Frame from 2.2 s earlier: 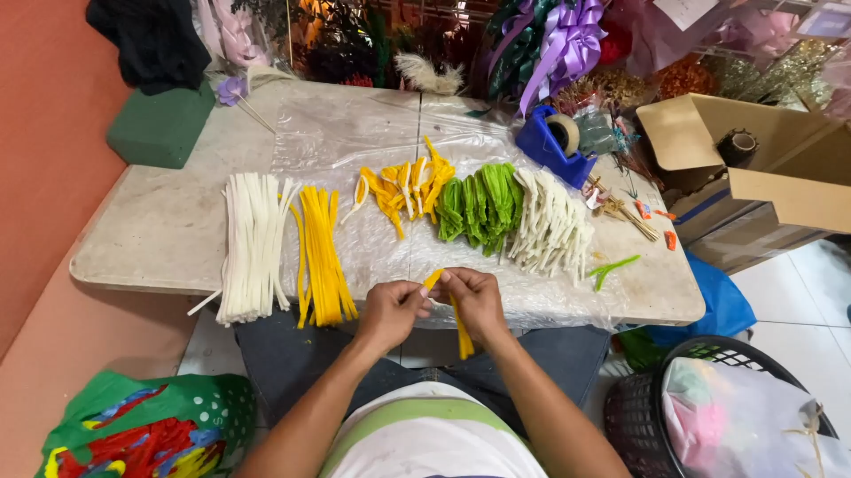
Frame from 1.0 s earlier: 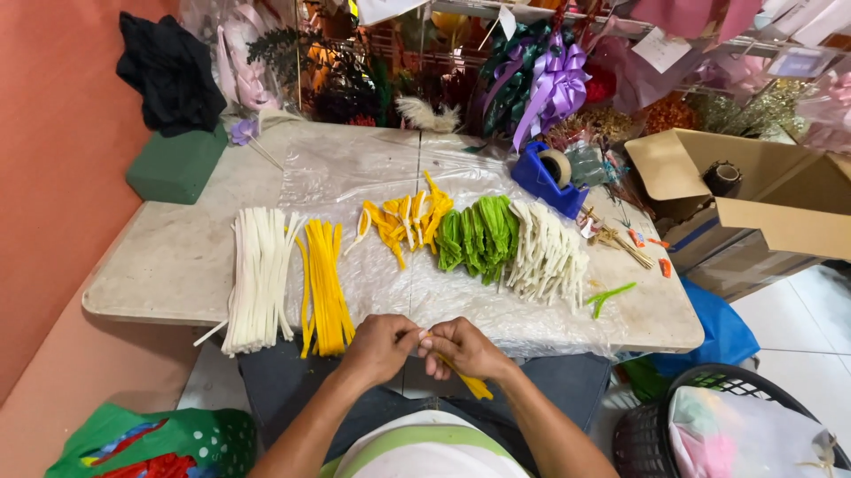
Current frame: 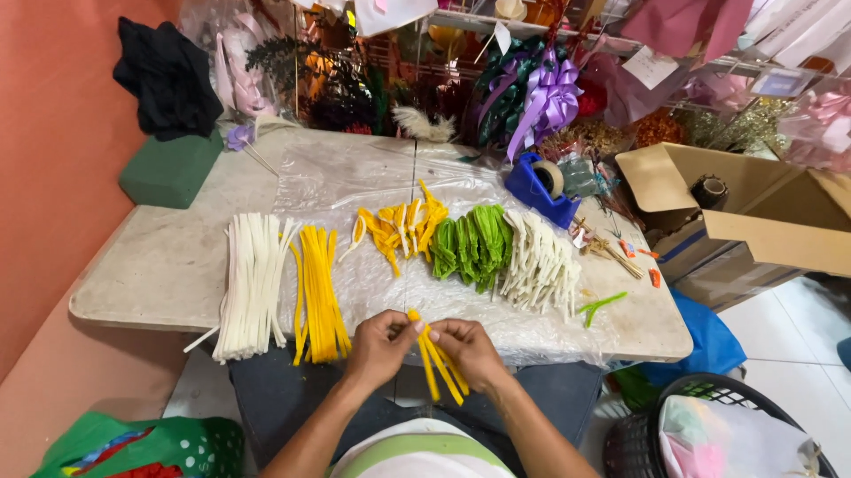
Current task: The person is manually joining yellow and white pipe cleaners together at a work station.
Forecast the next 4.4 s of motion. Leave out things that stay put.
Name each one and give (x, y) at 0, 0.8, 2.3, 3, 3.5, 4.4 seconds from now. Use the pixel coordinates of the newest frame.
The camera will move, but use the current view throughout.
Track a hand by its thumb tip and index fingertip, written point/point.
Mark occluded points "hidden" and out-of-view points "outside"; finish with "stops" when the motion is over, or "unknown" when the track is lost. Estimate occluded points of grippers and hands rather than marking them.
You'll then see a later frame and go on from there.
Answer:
bunch of folded yellow pipe cleaners: (432, 353) (401, 321) (433, 339) (438, 341) (430, 332) (423, 345)
left hand: (420, 324)/(415, 335) (395, 300)/(392, 301) (413, 342)/(415, 346) (430, 345)/(434, 343) (422, 354)/(421, 362) (410, 339)/(412, 340)
right hand: (429, 333)/(422, 335) (454, 337)/(449, 328) (436, 351)/(432, 349) (436, 316)/(431, 324) (420, 332)/(418, 341) (410, 347)/(422, 349)

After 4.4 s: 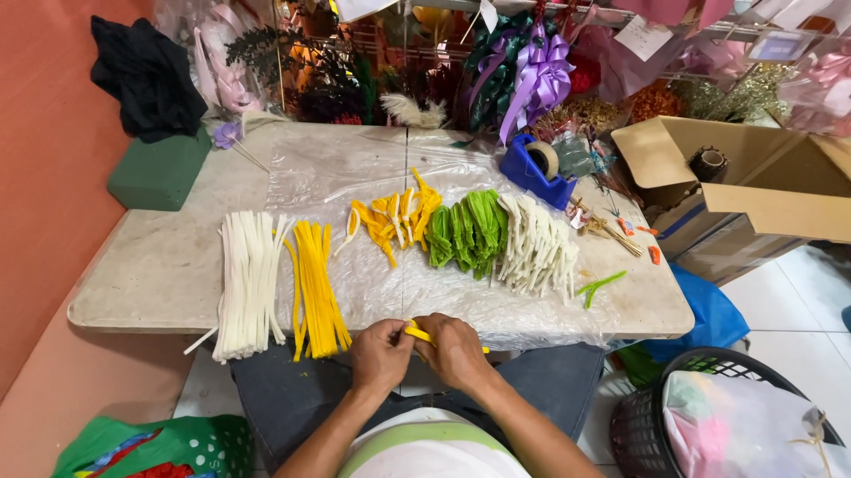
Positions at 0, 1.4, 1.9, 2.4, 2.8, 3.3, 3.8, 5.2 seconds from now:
bunch of folded yellow pipe cleaners: (420, 335) (439, 320) (415, 318) (424, 327) (426, 322) (418, 335) stops
left hand: (407, 329)/(410, 331) (441, 339)/(439, 331) (419, 328)/(419, 324) (424, 327)/(425, 328) (424, 340)/(428, 339) (405, 341)/(408, 340) (419, 328)/(422, 335) (417, 338)/(413, 352)
right hand: (407, 338)/(420, 339) (440, 292)/(414, 289) (435, 314)/(435, 296) (436, 313)/(435, 324) (431, 317)/(431, 318) (428, 337)/(431, 339) (435, 318)/(434, 327) (422, 327)/(419, 338)

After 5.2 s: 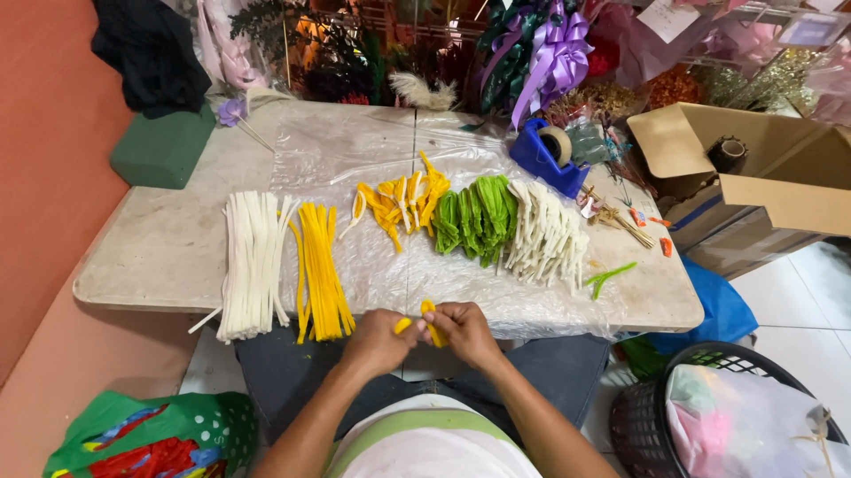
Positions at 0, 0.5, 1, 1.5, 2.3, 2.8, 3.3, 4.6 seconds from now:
bunch of folded yellow pipe cleaners: (425, 320) (412, 321) (402, 324) (403, 320) (404, 336) (404, 345) (409, 299) (414, 290)
white pipe cleaner: hidden hidden hidden hidden (228, 286) (433, 315) (463, 304) (428, 323)
left hand: (422, 324)/(417, 338) (410, 313)/(406, 320) (414, 309)/(423, 324) (402, 302)/(408, 301) (244, 285)/(242, 287) (420, 355)/(419, 352) (428, 288)/(429, 288) (427, 295)/(428, 298)
right hand: (427, 313)/(423, 324) (414, 332)/(413, 326) (418, 321)/(416, 346) (416, 325)/(405, 326) (420, 346)/(414, 343) (438, 282)/(429, 271) (424, 311)/(426, 308) (428, 331)/(413, 335)

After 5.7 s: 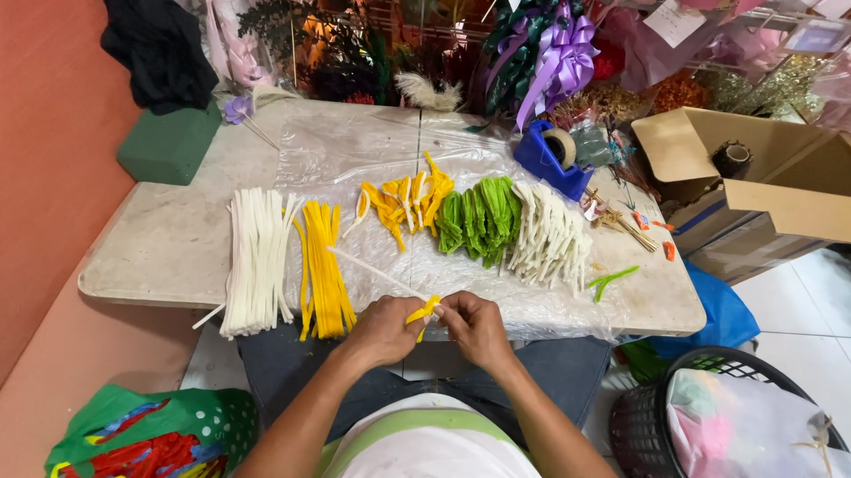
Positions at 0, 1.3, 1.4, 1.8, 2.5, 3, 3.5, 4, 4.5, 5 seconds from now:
bunch of folded yellow pipe cleaners: (423, 312) (408, 348) (412, 339) (419, 326) (429, 340) (432, 318) (434, 321) (435, 322) (436, 326) (434, 334)
white pipe cleaner: (415, 293) (408, 325) (404, 324) (410, 311) (426, 315) (436, 299) (430, 300) (423, 303) (418, 304) (418, 308)
left hand: (419, 318)/(429, 313) (430, 284)/(450, 286) (432, 290)/(444, 288) (416, 301)/(414, 301) (400, 265)/(406, 267) (422, 301)/(427, 299) (423, 302)/(425, 315) (427, 317)/(421, 331) (424, 317)/(424, 336) (424, 322)/(431, 319)
right hand: (438, 308)/(438, 312) (418, 339)/(416, 338) (423, 331)/(422, 330) (430, 327)/(427, 325) (432, 323)/(433, 324) (441, 310)/(439, 307) (441, 310)/(438, 308) (442, 311)/(440, 310) (436, 314)/(438, 311) (433, 320)/(435, 316)

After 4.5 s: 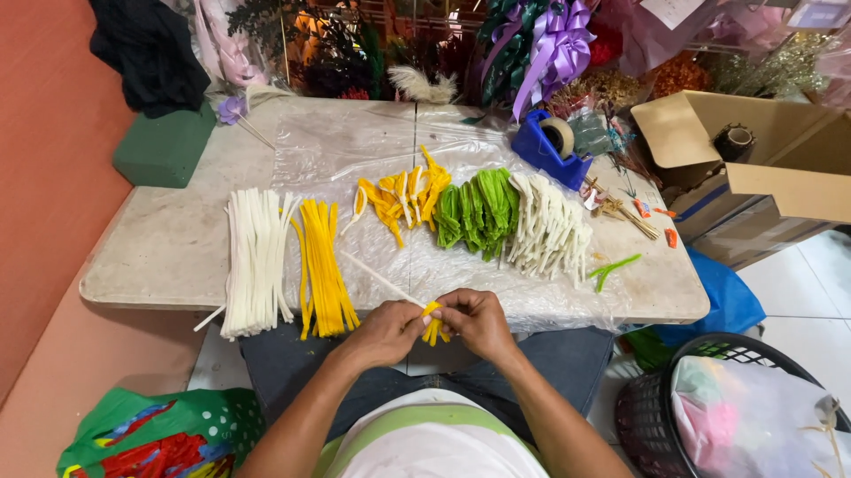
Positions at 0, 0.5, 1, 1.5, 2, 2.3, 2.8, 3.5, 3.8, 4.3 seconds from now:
bunch of folded yellow pipe cleaners: (433, 323) (433, 331) (424, 335) (392, 332) (424, 363) (423, 369) (422, 356) (424, 331) (436, 334) (433, 327)
white pipe cleaner: (415, 301) (416, 305) (411, 304) (404, 309) (445, 304) (445, 307) (456, 302) (440, 266) (455, 284) (449, 270)
left hand: (421, 314)/(422, 333) (423, 318)/(430, 315) (426, 313)/(426, 311) (402, 305)/(402, 303) (442, 337)/(433, 361) (446, 345)/(446, 362) (438, 330)/(442, 342) (424, 304)/(432, 317) (437, 311)/(442, 331) (436, 317)/(444, 323)
right hand: (434, 311)/(436, 307) (432, 316)/(433, 312) (429, 317)/(427, 310) (479, 294)/(476, 289) (462, 258)/(455, 251) (456, 260)/(449, 252) (483, 254)/(478, 251) (435, 291)/(427, 288) (452, 290)/(443, 291) (438, 291)/(427, 296)

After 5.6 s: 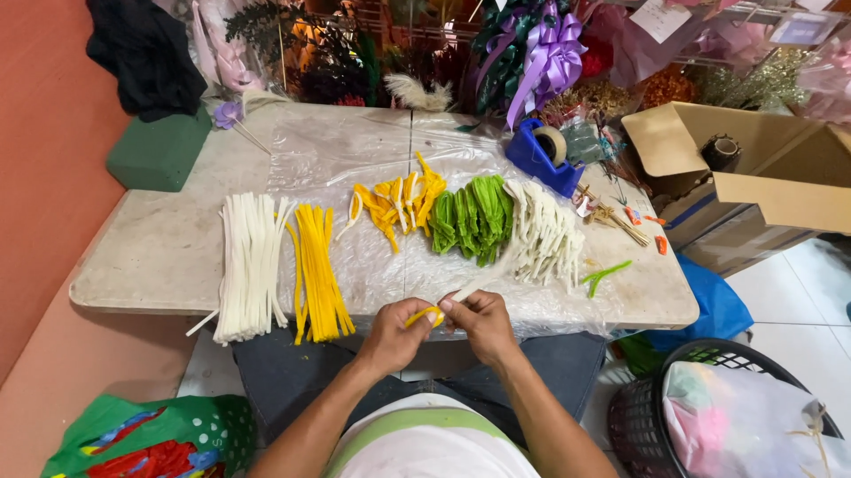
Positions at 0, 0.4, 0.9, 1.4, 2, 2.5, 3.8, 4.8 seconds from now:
bunch of folded yellow pipe cleaners: (425, 315) (416, 307) (415, 316) (421, 323) (423, 310) (424, 309) (435, 326) (439, 337)
white pipe cleaner: (460, 295) (453, 291) (468, 329) (439, 287) (430, 327) (441, 305) (434, 282) (436, 296)
left hand: (433, 314)/(437, 317) (422, 310)/(427, 311) (423, 315)/(429, 314) (425, 324)/(433, 322) (425, 308)/(436, 310) (431, 307)/(441, 310) (428, 307)/(426, 297) (428, 315)/(435, 329)
right hand: (444, 304)/(444, 303) (438, 305)/(438, 304) (441, 315)/(430, 317) (436, 309)/(447, 327) (440, 305)/(437, 314) (436, 303)/(448, 321) (433, 305)/(432, 300) (435, 316)/(442, 324)

